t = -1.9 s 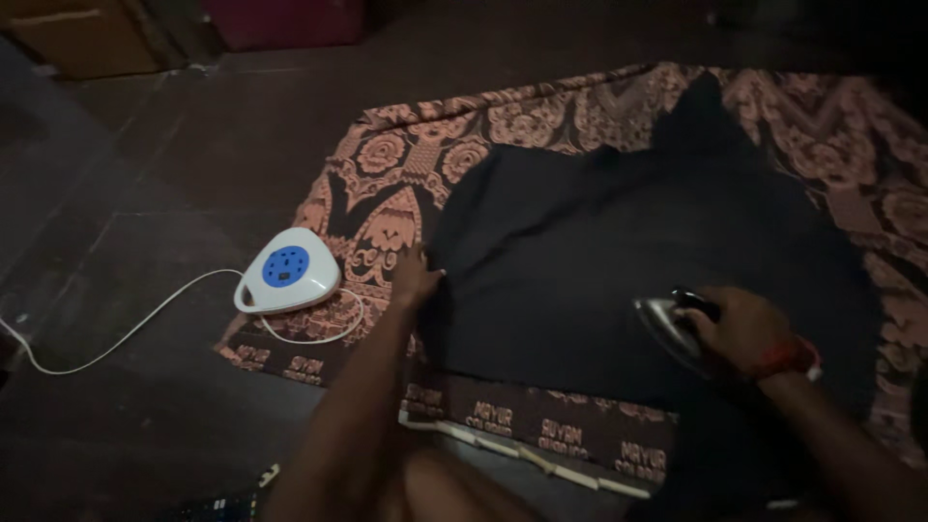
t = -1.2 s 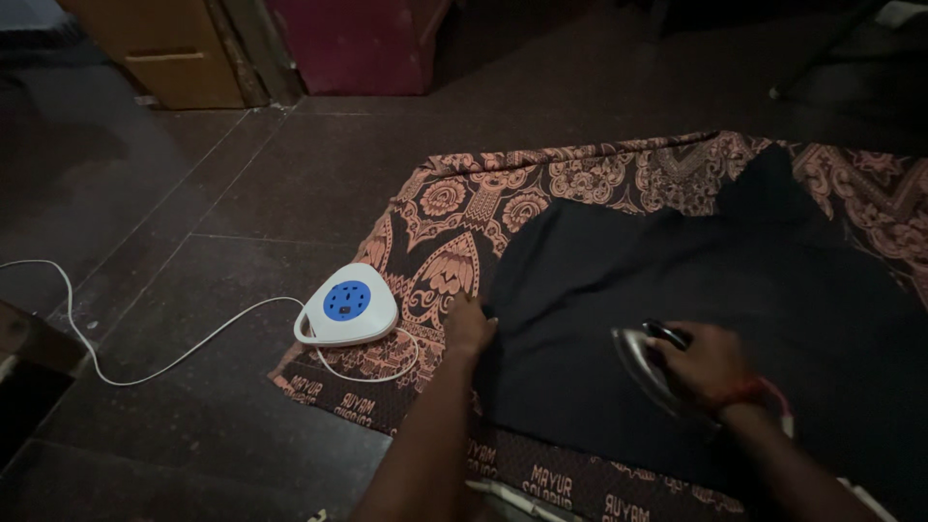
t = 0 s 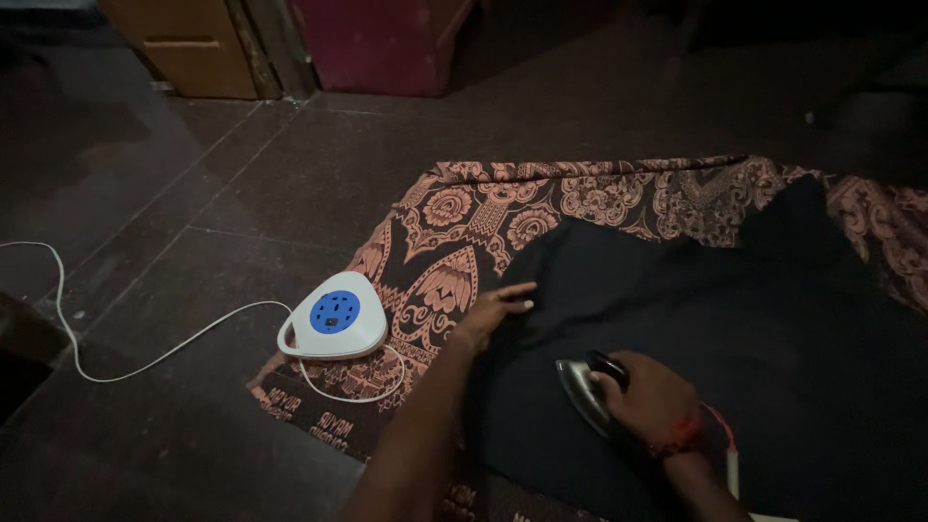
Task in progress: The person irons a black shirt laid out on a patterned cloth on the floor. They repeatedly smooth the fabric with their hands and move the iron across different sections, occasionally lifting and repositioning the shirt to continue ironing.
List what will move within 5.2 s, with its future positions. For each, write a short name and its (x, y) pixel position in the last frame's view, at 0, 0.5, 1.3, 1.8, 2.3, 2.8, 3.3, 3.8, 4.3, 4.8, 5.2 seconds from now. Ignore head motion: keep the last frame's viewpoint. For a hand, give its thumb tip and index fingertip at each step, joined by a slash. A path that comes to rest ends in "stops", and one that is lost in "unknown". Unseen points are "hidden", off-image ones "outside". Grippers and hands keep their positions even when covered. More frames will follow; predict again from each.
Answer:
clothes iron with black handle: (602, 396) (604, 395) (558, 369) (541, 373) (523, 385) (530, 430) (560, 391) (714, 443) (712, 457) (825, 487) outside
black shirt: (725, 352) (704, 341) (707, 350) (669, 339) (666, 338) (672, 340) (701, 356) (712, 360) (700, 395) stops
left hand: (528, 309)/(533, 289) (499, 312)/(505, 285) (495, 317)/(509, 277) (499, 308)/(504, 289) (498, 296)/(493, 281) (507, 292)/(495, 278) (495, 291)/(497, 307) (504, 296)/(493, 286) (608, 403)/(573, 353) (605, 410)/(580, 357) (606, 407)/(582, 356)
right hand: (597, 372)/(613, 359) (594, 371)/(608, 355) (548, 343)/(560, 328) (535, 350)/(538, 331) (516, 369)/(516, 349) (523, 416)/(511, 393) (548, 365)/(558, 337) (721, 398)/(743, 380) (722, 424)/(742, 382) (850, 451)/(868, 412) outside

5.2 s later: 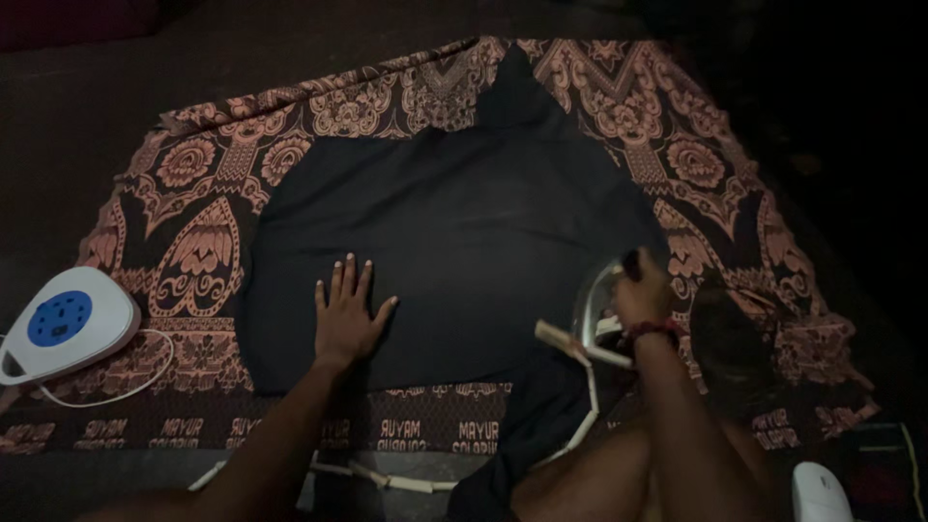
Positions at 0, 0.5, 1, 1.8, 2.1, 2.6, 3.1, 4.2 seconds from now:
clothes iron with black handle: (605, 310) (620, 303) (642, 304) (385, 262) (368, 257) (363, 256) (357, 253) (372, 237)
black shirt: (457, 258) (457, 258) (457, 258) (442, 208) (449, 210) (473, 209) (471, 204) (403, 212)
left hand: (393, 302)/(364, 265) (392, 302)/(361, 265) (349, 276)/(327, 257) (279, 218)/(274, 223) (270, 224)/(267, 218) (335, 175)/(335, 168) (333, 173)/(335, 159) (290, 207)/(284, 188)
right hand: (620, 274)/(639, 246) (629, 275)/(650, 250) (644, 262)/(659, 257) (362, 248)/(361, 223) (346, 243)/(348, 223) (347, 238)/(355, 224) (345, 241)/(347, 223) (352, 209)/(360, 193)

